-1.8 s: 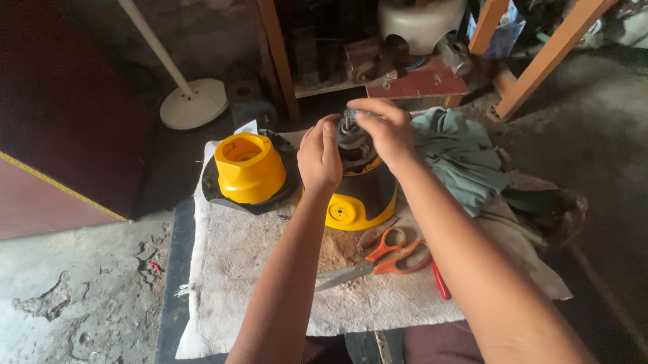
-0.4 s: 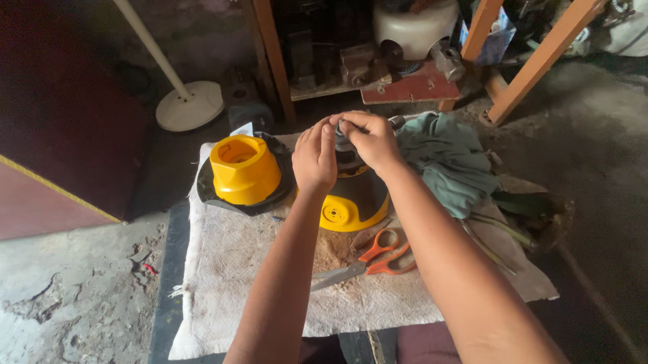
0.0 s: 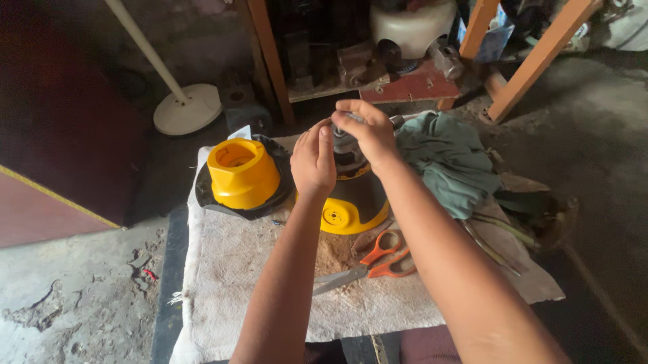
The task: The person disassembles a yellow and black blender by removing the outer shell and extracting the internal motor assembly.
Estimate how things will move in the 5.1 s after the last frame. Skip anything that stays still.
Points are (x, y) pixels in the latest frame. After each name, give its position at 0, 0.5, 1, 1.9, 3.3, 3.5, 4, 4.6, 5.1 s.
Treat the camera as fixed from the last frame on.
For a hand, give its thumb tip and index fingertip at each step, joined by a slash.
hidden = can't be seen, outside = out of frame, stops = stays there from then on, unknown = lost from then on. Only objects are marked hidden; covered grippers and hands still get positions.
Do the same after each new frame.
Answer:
yellow blender top cover: (242, 174) (242, 174) (242, 174) (233, 143) (252, 158) (244, 124) (272, 117) (276, 122) (192, 108)
yellow and black blender body: (354, 196) (354, 196) (339, 193) (336, 195) (327, 201) (327, 201) (325, 203) (308, 228) (308, 228)
left hand: (324, 129)/(330, 121) (325, 127)/(333, 120) (309, 135)/(302, 121) (220, 128)/(215, 134) (204, 132)/(233, 135) (199, 116)/(226, 110) (226, 122)/(251, 106) (256, 131)/(262, 121) (185, 121)/(186, 113)
right hand: (340, 117)/(338, 108) (336, 123)/(341, 123) (318, 142)/(339, 108) (319, 149)/(339, 120) (317, 147)/(337, 122) (319, 149)/(338, 124) (333, 124)/(345, 87) (296, 138)/(294, 140) (313, 185)/(300, 172)

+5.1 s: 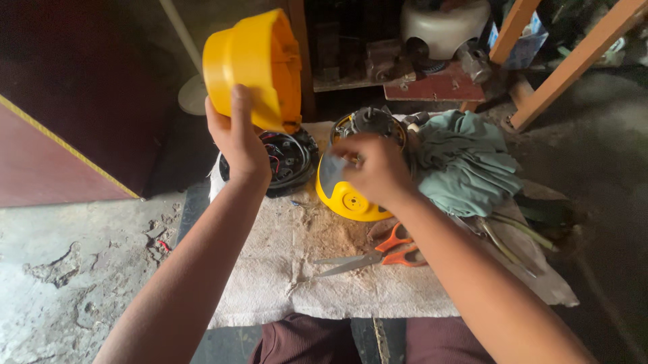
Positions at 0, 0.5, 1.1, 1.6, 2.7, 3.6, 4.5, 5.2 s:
yellow blender top cover: (255, 71) (360, 108) (381, 107) (374, 110) (376, 122) (373, 118) (369, 122) (367, 122)
yellow and black blender body: (349, 187) (349, 187) (349, 187) (349, 187) (349, 187) (349, 187) (381, 191) (381, 191)
left hand: (238, 88)/(237, 82) (373, 121)/(331, 71) (379, 127)/(350, 71) (360, 138)/(352, 89) (366, 140)/(347, 88) (389, 162)/(355, 98) (381, 181)/(339, 120) (382, 178)/(345, 120)
right hand: (347, 167)/(335, 153) (379, 115)/(381, 62) (393, 111)/(406, 69) (380, 124)/(393, 100) (378, 137)/(393, 114) (372, 139)/(387, 117) (358, 138)/(376, 116) (356, 136)/(376, 121)

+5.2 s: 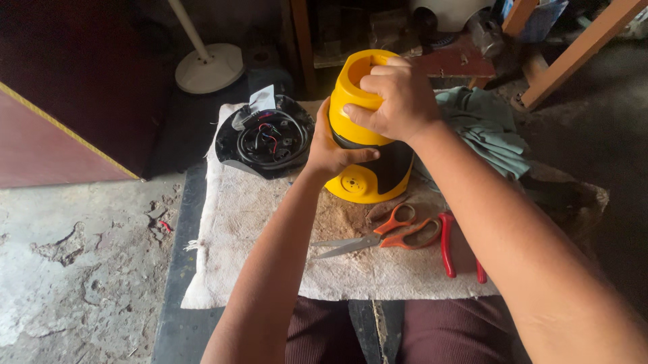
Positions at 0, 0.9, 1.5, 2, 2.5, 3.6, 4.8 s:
yellow blender top cover: (359, 96) (362, 98) (358, 96) (373, 100) (380, 129) (366, 100) (366, 97)
yellow and black blender body: (373, 169) (370, 170) (363, 168) (368, 170) (382, 184) (367, 168) (369, 167)
left hand: (375, 155)/(338, 95) (376, 157)/(336, 93) (371, 138)/(348, 78) (379, 145)/(351, 76) (381, 190)/(344, 94) (371, 141)/(339, 82) (362, 133)/(334, 72)
right hand: (348, 111)/(369, 95) (350, 111)/(373, 99) (366, 85)/(366, 86) (391, 93)/(392, 61) (421, 135)/(412, 84) (402, 72)/(391, 70) (403, 72)/(390, 80)

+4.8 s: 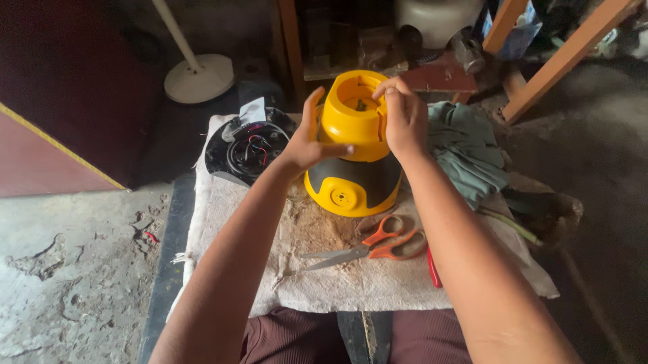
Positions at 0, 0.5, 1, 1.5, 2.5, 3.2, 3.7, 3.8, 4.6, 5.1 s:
yellow blender top cover: (356, 114) (363, 127) (371, 137) (374, 123) (368, 112) (318, 130) (348, 183) (337, 188) (356, 194) hidden
yellow and black blender body: (353, 183) (353, 183) (353, 183) (353, 183) (356, 178) (393, 95) (351, 111) (350, 117) (359, 132) (352, 132)
left hand: (353, 149)/(325, 89) outside (395, 97)/(375, 67) (395, 133)/(379, 64) (382, 119)/(352, 61) (330, 167)/(264, 97) (372, 201)/(326, 172) (368, 204)/(330, 176) (275, 94)/(276, 87) (287, 138)/(310, 129)
right hand: (391, 91)/(379, 98) (394, 94)/(379, 97) (405, 86)/(387, 78) (407, 107)/(400, 85) (407, 153)/(390, 156) (403, 94)/(401, 94) (337, 162)/(361, 146) (335, 179)/(356, 165) (415, 89)/(426, 73) (411, 137)/(406, 102)

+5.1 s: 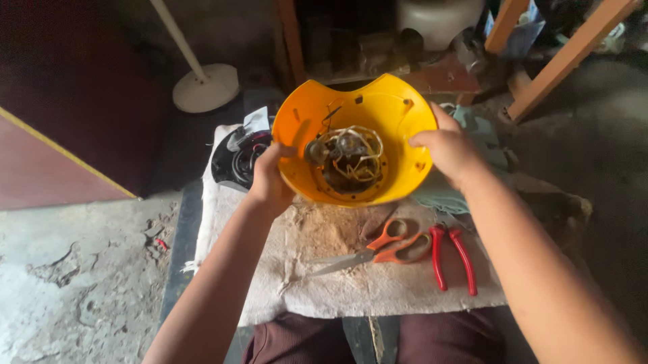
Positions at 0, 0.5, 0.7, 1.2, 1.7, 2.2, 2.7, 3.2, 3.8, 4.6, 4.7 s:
yellow and black blender body: (353, 142) (359, 173) (359, 171) (362, 169) (363, 149) (355, 140) (356, 140) (357, 141) (358, 136) stops
left hand: (289, 148)/(313, 138) (292, 191)/(318, 173) (292, 187)/(315, 167) (296, 185)/(320, 166) (296, 156)/(319, 142) (287, 121)/(309, 119) (293, 120)/(311, 116) (294, 108)/(310, 113) (273, 120)/(311, 127) (288, 148)/(309, 140) (290, 150)/(307, 146)
right hand: (413, 144)/(407, 110) (428, 174)/(400, 156) (428, 172)/(400, 155) (430, 168)/(403, 149) (427, 141)/(403, 133) (414, 109)/(402, 101) (415, 95)/(409, 93) (412, 98)/(416, 88) (416, 100)/(416, 89) (425, 94)/(410, 83) (424, 96)/(412, 84)

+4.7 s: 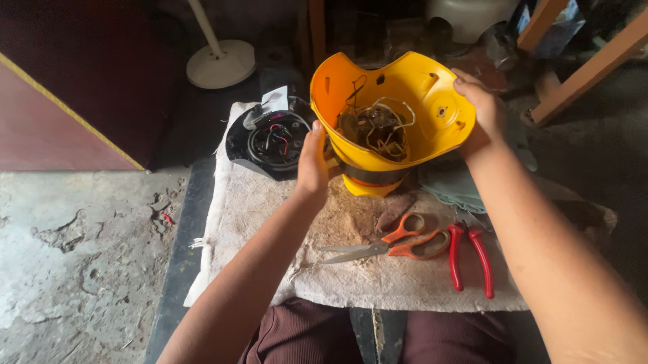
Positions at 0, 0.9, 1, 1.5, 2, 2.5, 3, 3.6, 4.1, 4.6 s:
yellow blender top cover: (372, 188) (385, 183) (384, 185) (384, 187) (381, 187) (382, 188) (376, 189) (374, 188) (378, 185) (377, 173)
left hand: (316, 127)/(332, 126) (384, 189)/(344, 133) (381, 189)/(346, 135) (378, 188)/(345, 136) (383, 195)/(350, 138) (385, 194)/(345, 138) (296, 134)/(297, 108) (324, 142)/(336, 121) (385, 194)/(356, 141) (381, 182)/(350, 133)
right hand: (462, 83)/(450, 69) (468, 101)/(430, 86) (457, 111)/(425, 96) (429, 144)/(415, 134) (431, 146)/(417, 134) (427, 145)/(414, 134) (435, 145)/(419, 132) (431, 145)/(416, 134) (410, 167)/(409, 140) (393, 179)/(405, 134)

